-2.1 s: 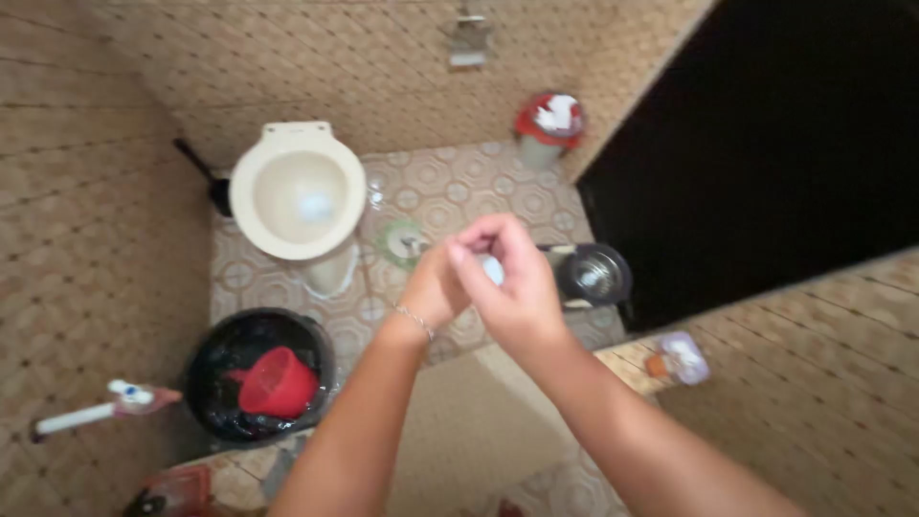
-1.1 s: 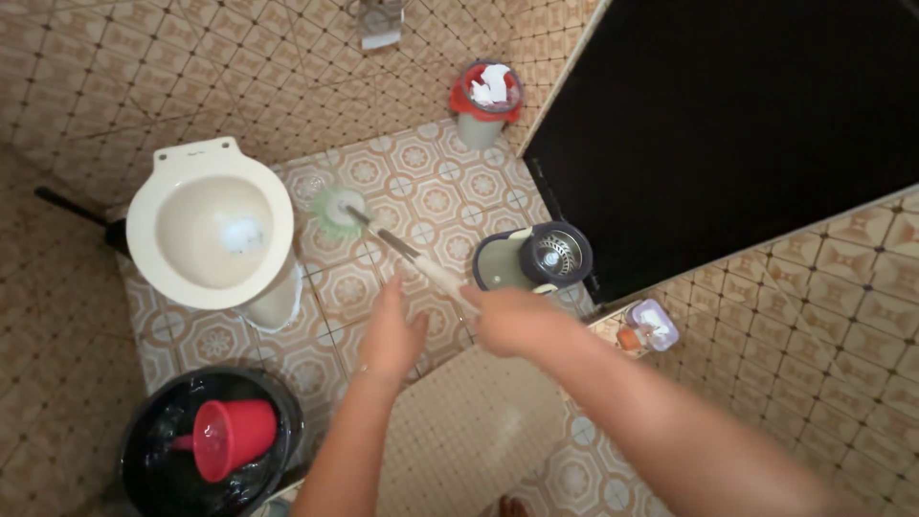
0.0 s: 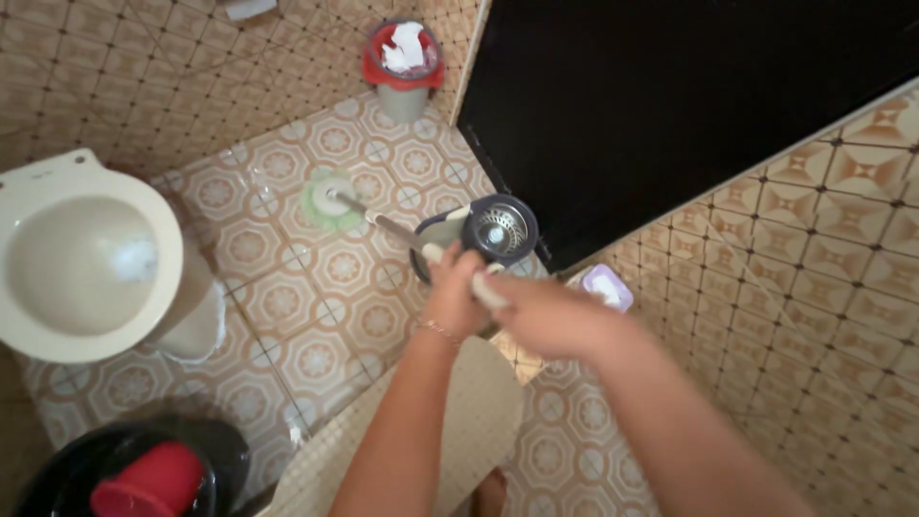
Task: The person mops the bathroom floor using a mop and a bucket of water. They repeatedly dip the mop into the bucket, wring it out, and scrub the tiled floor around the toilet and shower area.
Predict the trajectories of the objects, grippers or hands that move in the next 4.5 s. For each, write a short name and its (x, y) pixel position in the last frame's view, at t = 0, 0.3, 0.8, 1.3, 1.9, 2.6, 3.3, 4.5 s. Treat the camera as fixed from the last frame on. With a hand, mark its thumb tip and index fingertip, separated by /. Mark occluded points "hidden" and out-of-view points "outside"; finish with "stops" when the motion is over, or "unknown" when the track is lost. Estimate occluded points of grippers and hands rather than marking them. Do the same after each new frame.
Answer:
spin mop with green head: (402, 234) (328, 233) (419, 227) (331, 289) (295, 290) (274, 349) (116, 430) (116, 477)
left hand: (493, 291)/(481, 266) (390, 326)/(391, 303) (507, 264)/(505, 254) (432, 327)/(425, 317) (350, 352)/(306, 274) (413, 315)/(402, 306) (241, 393)/(240, 381) (257, 446)/(212, 409)
right hand: (489, 314)/(476, 276) (401, 356)/(385, 306) (547, 291)/(526, 256) (462, 353)/(419, 311) (417, 351)/(379, 306) (459, 335)/(402, 301) (258, 447)/(216, 418) (282, 480)/(228, 454)

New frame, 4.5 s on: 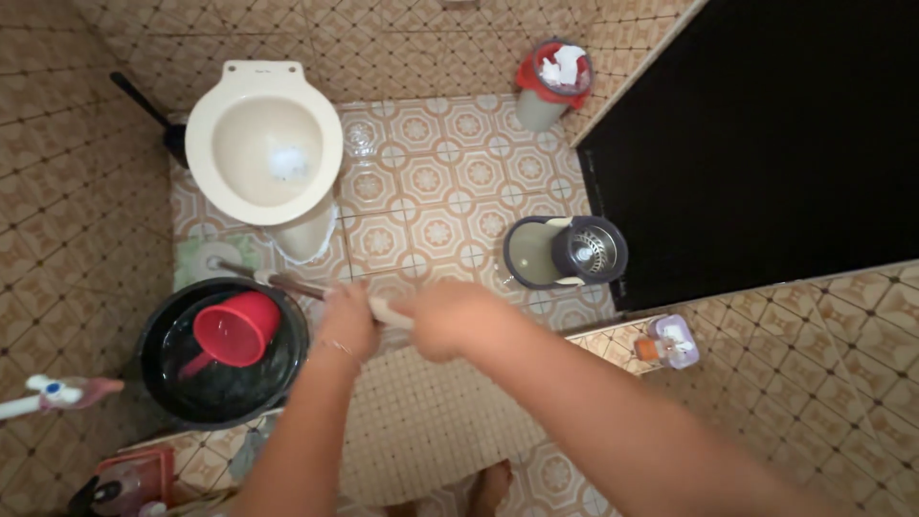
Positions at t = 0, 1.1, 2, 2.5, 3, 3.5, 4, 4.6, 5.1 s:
spin mop with green head: (304, 289) (498, 291) (633, 219) (556, 202) (575, 199) (726, 125) (799, 99) (884, 107) (816, 118)
left hand: (378, 321)/(358, 279) (553, 290)/(541, 265) (617, 210)/(594, 182) (546, 205)/(547, 179) (556, 225)/(532, 184) (625, 178)/(610, 149) (669, 178)/(638, 157) (717, 171)/(685, 167) (716, 161)/(689, 112)
right hand: (434, 333)/(395, 301) (667, 294)/(593, 271) (744, 183)/(716, 146) (588, 141)/(605, 102) (652, 96)/(657, 85) outside outside outside outside

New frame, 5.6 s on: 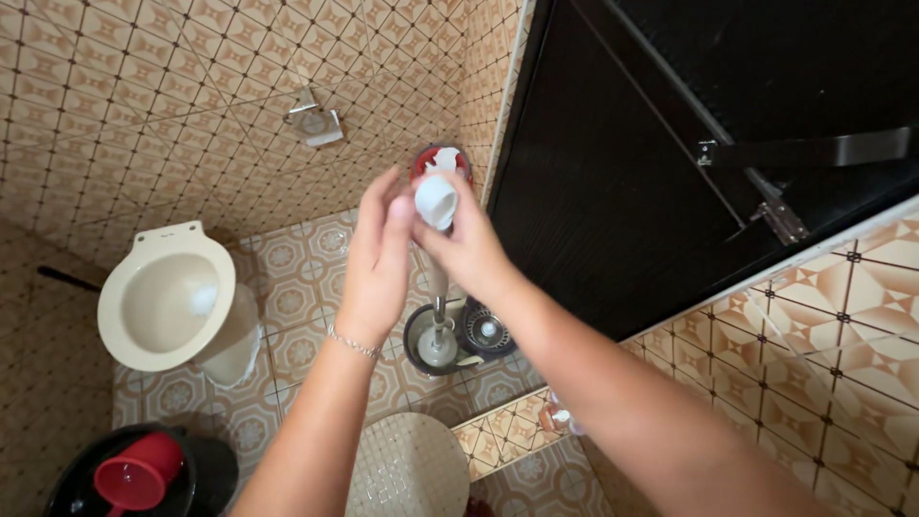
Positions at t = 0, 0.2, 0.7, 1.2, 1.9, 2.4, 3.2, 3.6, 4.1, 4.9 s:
spin mop with green head: (438, 284) (438, 286) (440, 266) (436, 304) (440, 257) (443, 273) (451, 229) (441, 254) (440, 282) (439, 240)
left hand: (401, 203)/(394, 170) (466, 178)/(437, 141) (450, 218)/(451, 213) (450, 278)/(446, 271) (470, 196)/(464, 191) (472, 240)/(464, 238) (490, 173)/(480, 165) (474, 216)/(464, 211) (462, 246)/(460, 243) (464, 191)/(457, 193)
right hand: (407, 223)/(422, 180) (412, 204)/(421, 187) (452, 227)/(433, 237) (434, 288)/(429, 289) (451, 204)/(447, 219) (456, 250)/(451, 260) (464, 169)/(450, 177) (451, 224)/(453, 247) (446, 251)/(442, 255) (447, 206)/(448, 229)

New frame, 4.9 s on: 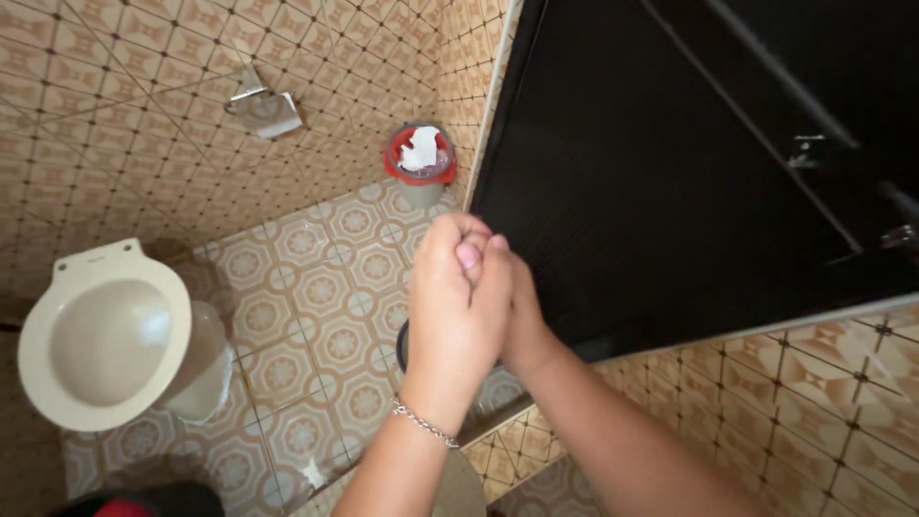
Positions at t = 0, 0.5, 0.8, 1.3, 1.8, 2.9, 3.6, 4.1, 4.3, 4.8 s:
spin mop with green head: (459, 309) (454, 326) (469, 331) (471, 305) (455, 319) (467, 312) (461, 314) (490, 294) (474, 303) (455, 313)
left hand: (496, 240)/(484, 241) (491, 288)/(483, 286) (512, 279)/(503, 283) (524, 213)/(509, 218) (502, 264)/(494, 264) (532, 227)/(520, 229) (495, 277)/(490, 277) (574, 185)/(563, 191) (536, 213)/(525, 218) (494, 271)/(486, 267)
right hand: (465, 252)/(467, 282) (468, 294)/(461, 300) (485, 282)/(474, 273) (494, 231)/(474, 248) (480, 274)/(474, 282) (498, 240)/(483, 255) (477, 286)/(469, 291) (514, 199)/(497, 224) (502, 224)/(495, 244) (482, 279)/(472, 285)

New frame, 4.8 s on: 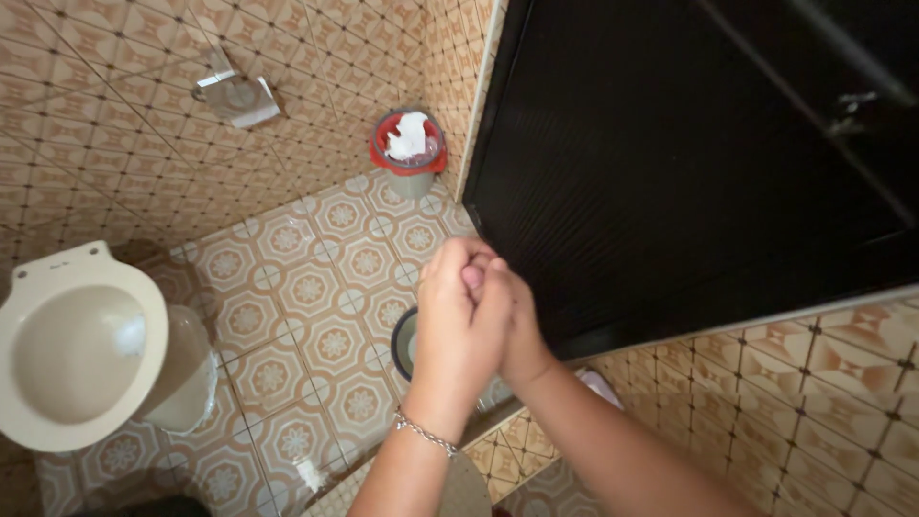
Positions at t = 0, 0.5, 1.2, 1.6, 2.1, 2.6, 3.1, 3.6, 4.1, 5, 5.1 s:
spin mop with green head: (452, 316) (447, 358) outside outside hidden hidden outside (915, 252) (682, 310) (678, 297) (634, 309)
left hand: (498, 265)/(488, 261) (480, 312)/(461, 295) (463, 465)/(442, 327) unknown
right hand: (481, 274)/(470, 282) (460, 316)/(453, 322) (409, 408)/(424, 419) (546, 356)/(576, 432) unknown

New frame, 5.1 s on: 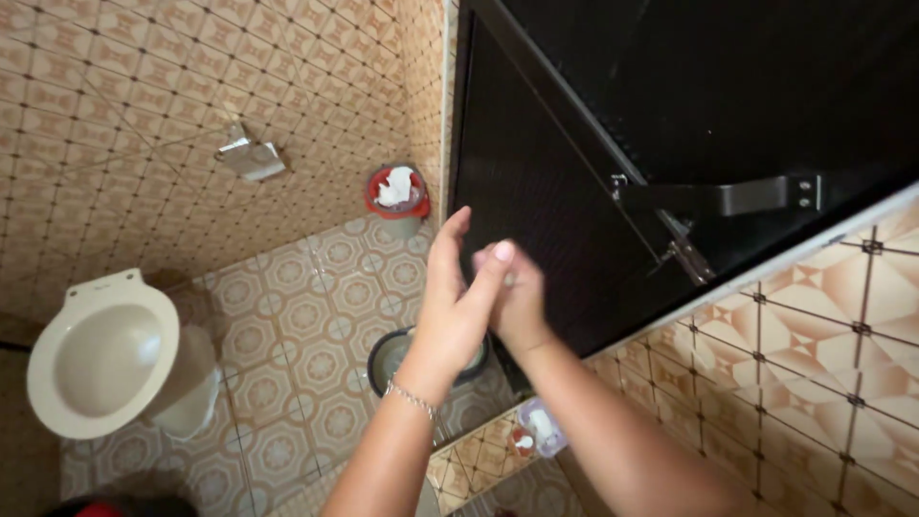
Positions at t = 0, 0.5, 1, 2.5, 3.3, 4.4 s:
spin mop with green head: (481, 316) (502, 264) (475, 326) (488, 272) (469, 294) (452, 283)
left hand: (502, 252)/(461, 211) (507, 217)/(462, 164) (501, 241)/(466, 207) (468, 203)/(457, 167) (446, 214)/(425, 174) (429, 215)/(420, 176)
right hand: (481, 258)/(483, 265) (495, 142)/(509, 176) (469, 283)/(468, 274) (512, 167)/(507, 201) (464, 133)/(495, 133) (479, 151)/(482, 184)

